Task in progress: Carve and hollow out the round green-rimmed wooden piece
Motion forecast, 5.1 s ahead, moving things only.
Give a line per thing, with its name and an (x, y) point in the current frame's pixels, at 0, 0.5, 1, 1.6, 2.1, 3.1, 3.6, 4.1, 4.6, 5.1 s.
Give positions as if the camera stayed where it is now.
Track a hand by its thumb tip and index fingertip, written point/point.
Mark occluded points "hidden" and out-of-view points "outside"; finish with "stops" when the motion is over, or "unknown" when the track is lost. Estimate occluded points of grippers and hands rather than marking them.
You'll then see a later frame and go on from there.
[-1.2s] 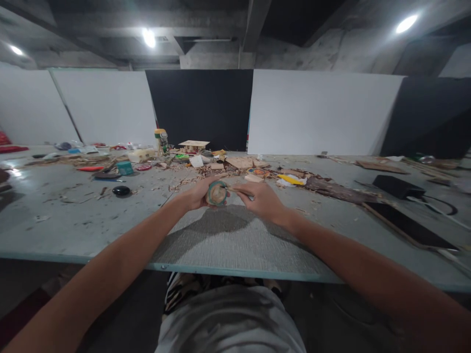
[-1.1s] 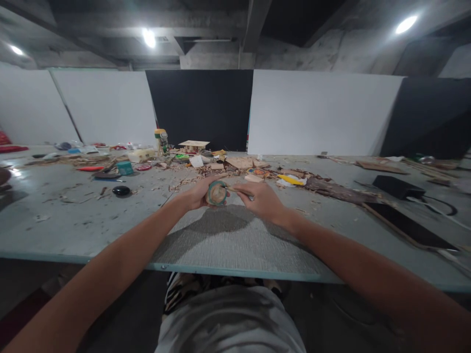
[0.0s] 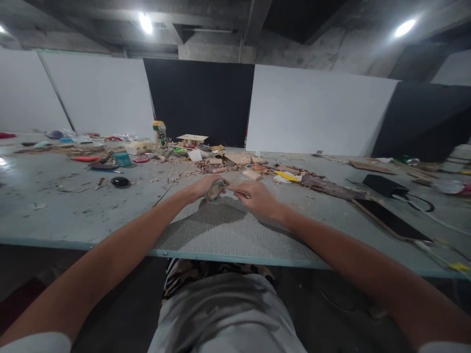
round green-rimmed wooden piece: (215, 189) (213, 189) (215, 189) (215, 190) (214, 192) (225, 192) (235, 195) (235, 196) (227, 186) (215, 183)
wooden-handled carving tool: (237, 192) (234, 193) (236, 189) (236, 189) (236, 193) (248, 175) (246, 177) (244, 177) (244, 178) (237, 187)
left hand: (223, 182)/(229, 186) (221, 179)/(227, 185) (222, 176)/(225, 188) (225, 180)/(229, 186) (226, 178)/(230, 182) (226, 198)/(235, 174) (235, 207)/(245, 175) (236, 208)/(251, 178) (233, 191)/(237, 181) (217, 167)/(225, 178)
right hand: (235, 194)/(225, 190) (236, 194)/(224, 188) (236, 192)/(224, 187) (237, 194)/(224, 188) (237, 195)/(224, 189) (243, 179)/(243, 184) (243, 180)/(240, 182) (245, 185)/(243, 186) (239, 180)/(238, 183) (235, 191)/(235, 191)

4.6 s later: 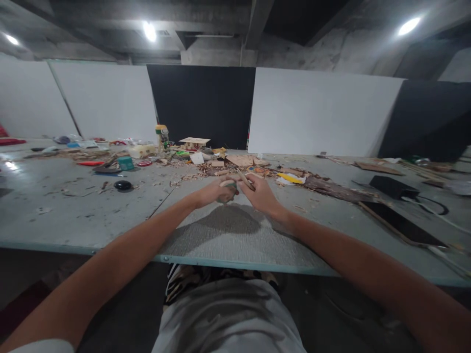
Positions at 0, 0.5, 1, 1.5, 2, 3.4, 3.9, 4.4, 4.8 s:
round green-rimmed wooden piece: (228, 189) (217, 186) (217, 186) (216, 186) (219, 189) (222, 184) (220, 181) (218, 181) (220, 184)
wooden-handled carving tool: (245, 180) (238, 190) (238, 191) (237, 190) (237, 198) (233, 198) (233, 196) (234, 195) (236, 198)
left hand: (235, 194)/(239, 184) (218, 169)/(226, 181) (222, 171)/(226, 182) (221, 171)/(225, 180) (219, 173)/(228, 183) (225, 171)/(221, 174) (221, 168)/(218, 172) (219, 167)/(219, 171) (223, 172)/(224, 177)
right hand: (240, 183)/(239, 186) (237, 194)/(237, 194) (237, 194)/(233, 195) (237, 196)/(234, 191) (238, 202)/(230, 199) (234, 199)/(231, 197) (236, 202)/(231, 196) (238, 201)/(232, 195) (240, 202)/(233, 199)

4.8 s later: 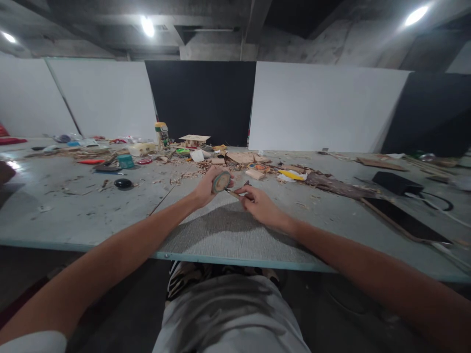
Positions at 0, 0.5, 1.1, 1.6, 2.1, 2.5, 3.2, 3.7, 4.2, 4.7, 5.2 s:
wooden-handled carving tool: (237, 195) (238, 194) (239, 192) (250, 186) (244, 190) (244, 189) (248, 191) stops
left hand: (223, 169)/(224, 174) (218, 163)/(223, 170) (224, 180)/(217, 173) (225, 196)/(226, 182) (225, 195)/(229, 183) (225, 198)/(231, 187) (226, 204)/(231, 185) stops
right hand: (241, 199)/(234, 197) (242, 200)/(232, 192) (245, 196)/(238, 192) (250, 187)/(249, 187) (250, 185)/(249, 186) (245, 188)/(247, 189) (245, 193)/(252, 192) (245, 195)/(249, 194) (245, 195)/(243, 199) stops

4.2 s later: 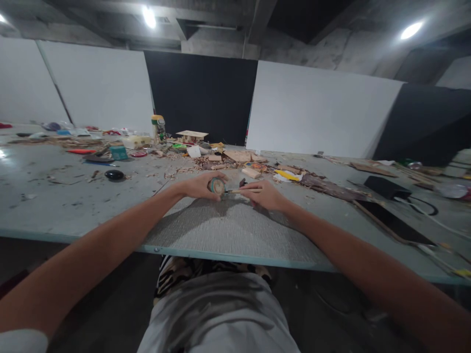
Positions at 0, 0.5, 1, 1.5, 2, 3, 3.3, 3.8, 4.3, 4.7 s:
left hand: (220, 200)/(227, 182) (219, 200)/(227, 181) (219, 198)/(228, 179) (223, 194)/(228, 180) (222, 184)/(227, 178) (223, 187)/(225, 176) (223, 192)/(226, 176) (221, 197)/(228, 177) stops
right hand: (241, 192)/(238, 196) (239, 194)/(236, 197) (240, 193)/(237, 198) (241, 192)/(237, 193) (240, 193)/(234, 192) (239, 195)/(231, 185) stops

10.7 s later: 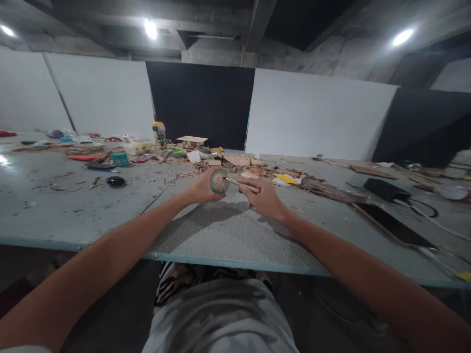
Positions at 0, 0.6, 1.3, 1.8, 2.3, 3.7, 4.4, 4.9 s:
round green-rimmed wooden piece: (219, 181) (218, 181) (222, 188) (221, 192) (223, 194) (221, 192) stops
wooden-handled carving tool: (242, 184) (236, 193) (238, 183) (244, 185) (240, 191) (239, 190) (241, 190) (239, 198)
left hand: (225, 195)/(226, 171) (221, 192)/(222, 170) (222, 199)/(229, 175) (223, 207)/(232, 185) (223, 210)/(233, 190) (223, 201)/(230, 190) (222, 201)/(229, 190) (226, 201)/(226, 189)
right hand: (241, 187)/(235, 183) (235, 196)/(227, 191) (244, 177)/(238, 180) (240, 187)/(239, 187) (236, 193)/(233, 193) (236, 192)/(232, 191) (240, 191)/(236, 189) (239, 201)/(229, 196)

